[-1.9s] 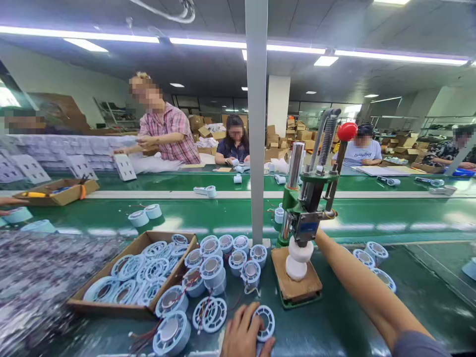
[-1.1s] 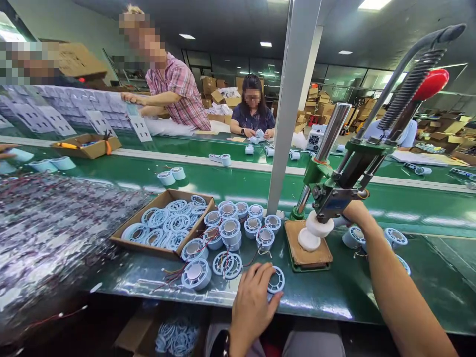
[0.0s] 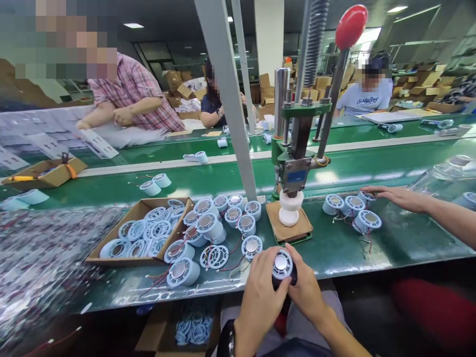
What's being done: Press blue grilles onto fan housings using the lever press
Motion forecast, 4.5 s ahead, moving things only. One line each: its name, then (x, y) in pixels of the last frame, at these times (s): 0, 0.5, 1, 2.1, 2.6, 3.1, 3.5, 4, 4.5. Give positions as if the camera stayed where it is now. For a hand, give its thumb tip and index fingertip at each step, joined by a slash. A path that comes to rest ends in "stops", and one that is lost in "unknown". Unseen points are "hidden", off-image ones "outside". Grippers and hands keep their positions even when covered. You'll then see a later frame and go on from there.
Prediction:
press lever with red knob: (336, 84) (336, 84) (336, 84) (329, 96) (347, 213) (336, 87) stops
light blue fan housing with wires: (282, 271) (282, 266) (281, 265) (292, 213) (290, 212) (290, 212) (293, 210) (331, 225) (339, 223)
light blue fan housing with wires: (252, 247) (252, 247) (252, 247) (252, 247) (252, 247) (252, 247) (252, 247) (252, 247) (259, 254)
round blue grille: (281, 264) (281, 263) (280, 263) hidden hidden hidden (294, 204) (332, 220) (342, 220)
round blue grille: (218, 257) (218, 257) (218, 257) (218, 257) (218, 257) (218, 257) (226, 263) (232, 262) (253, 260)
left hand: (280, 275)/(283, 250) (276, 275)/(278, 248) (278, 276)/(271, 247) (298, 214)/(296, 200) (252, 255)/(258, 237) (253, 261)/(256, 245) (234, 273)/(232, 267) (234, 268)/(235, 265) (255, 271)/(258, 266)
right hand: (289, 275)/(283, 245) (282, 272)/(290, 243) (282, 271)/(294, 243) outside/(314, 21) (434, 212)/(366, 220) (354, 132)/(384, 87) (287, 210)/(304, 188) (329, 225)/(326, 213) (265, 260)/(257, 241)

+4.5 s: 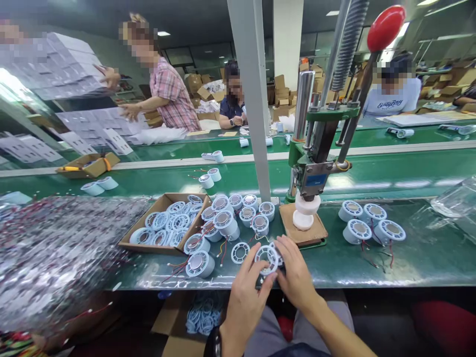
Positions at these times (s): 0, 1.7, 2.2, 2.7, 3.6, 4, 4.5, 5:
press lever with red knob: (362, 89) hidden hidden (365, 95) (359, 98) stops
light blue fan housing with wires: (277, 255) (300, 206) (299, 208) (304, 214) (332, 214) (336, 214) (341, 215) (341, 215)
round blue grille: (266, 260) hidden hidden hidden hidden hidden (343, 212) (343, 212)
round blue grille: (240, 253) (240, 253) (240, 253) (240, 253) (241, 260) (241, 268) (235, 258) (235, 256)
left hand: (269, 270)/(271, 266) (317, 215)/(305, 198) (317, 221)/(294, 192) (311, 223)/(306, 204) (251, 261)/(251, 262) (252, 260)/(250, 245) (249, 262)/(249, 240) (249, 261)/(250, 241)

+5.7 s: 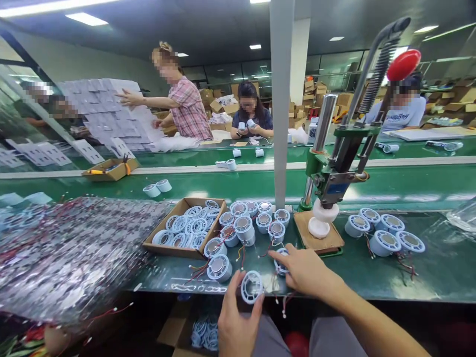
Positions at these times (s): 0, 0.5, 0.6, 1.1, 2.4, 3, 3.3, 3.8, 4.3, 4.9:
press lever with red knob: (381, 117) (381, 117) (381, 117) (381, 117) hidden (371, 117) (371, 116) (375, 118) (430, 196) (373, 122)
light blue fan housing with wires: (282, 262) (302, 278) (305, 277) (306, 273) (312, 222) (321, 235) (322, 227) (326, 223) (322, 223) (327, 226)
round blue grille: (251, 288) (301, 278) (304, 273) (305, 270) (311, 220) (320, 234) (321, 226) hidden hidden hidden
left hand: (256, 289)/(242, 270) (296, 293)/(291, 260) (299, 286)/(301, 251) (295, 286)/(310, 254) (319, 229)/(312, 214) (328, 247)/(317, 225) (327, 237)/(318, 217) (329, 230)/(322, 213) (329, 232)/(316, 207) (317, 215)/(318, 216)
right hand: (289, 270)/(270, 252) (303, 281)/(302, 259) (303, 279)/(306, 258) (300, 277)/(310, 256) unknown

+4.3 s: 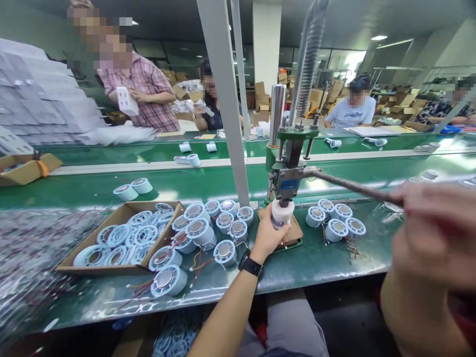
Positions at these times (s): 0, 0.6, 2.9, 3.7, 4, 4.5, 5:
press lever with red knob: (361, 189) (323, 118) (315, 142) stops
light blue fan housing with wires: (280, 219) (282, 221) (317, 216) stops
left hand: (289, 226)/(278, 203) (278, 211)/(280, 211) (146, 223)/(143, 219) (157, 225)/(157, 217) (170, 213)/(170, 207) (132, 225)/(133, 218) (127, 225)/(126, 218)
right hand: (410, 168)/(385, 165) (353, 73)/(345, 54) (279, 254)/(272, 242) (236, 262)/(231, 261) stops

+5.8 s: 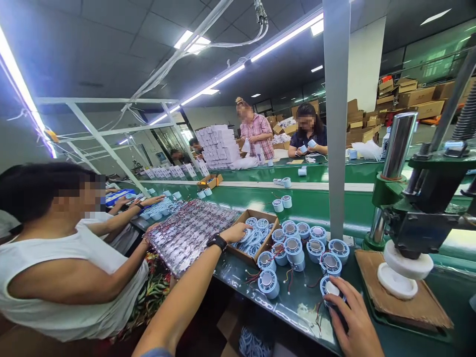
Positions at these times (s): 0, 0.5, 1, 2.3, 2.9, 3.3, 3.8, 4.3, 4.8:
light blue fan housing with wires: (331, 289) (331, 289) (331, 289) (331, 289) (331, 289) (331, 289) (331, 289) (331, 289) (340, 294)
left hand: (253, 235)/(255, 230) (252, 240)/(253, 236) (249, 243)/(250, 239) (251, 230)/(250, 225) (250, 230)/(249, 226) (254, 235)/(253, 230) (255, 230)/(252, 225) (259, 232)/(257, 228) (253, 223)/(250, 219)
right hand: (332, 305)/(324, 298) (334, 305)/(324, 299) (334, 305)/(324, 299) (335, 305)/(324, 299) (334, 306)/(324, 301) (336, 306)/(323, 300) (331, 315)/(315, 303) (331, 312)/(316, 303) (341, 304)/(327, 291)

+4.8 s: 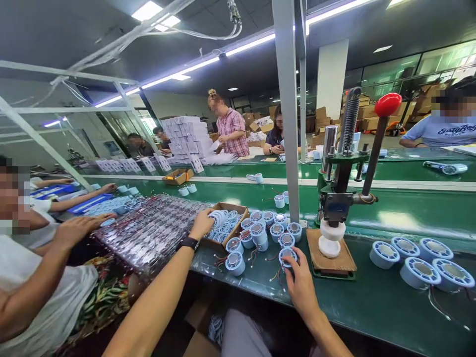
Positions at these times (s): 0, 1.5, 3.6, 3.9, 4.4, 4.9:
light blue fan housing with wires: (288, 259) (272, 251) stops
stack of round blue grilles: (216, 219) outside (298, 331) (289, 293) (252, 309) (258, 283)
light blue fan housing with wires: (280, 200) (280, 200) (412, 268) (337, 323) (286, 257) (286, 251)
light blue fan housing with wires: (286, 196) hidden (412, 257) (317, 285) (284, 240) (285, 235)
right hand: (290, 267)/(280, 260) outside/(273, 348) (387, 253)/(392, 244) (327, 325)/(315, 297) (283, 264)/(282, 239) (278, 254)/(281, 231)

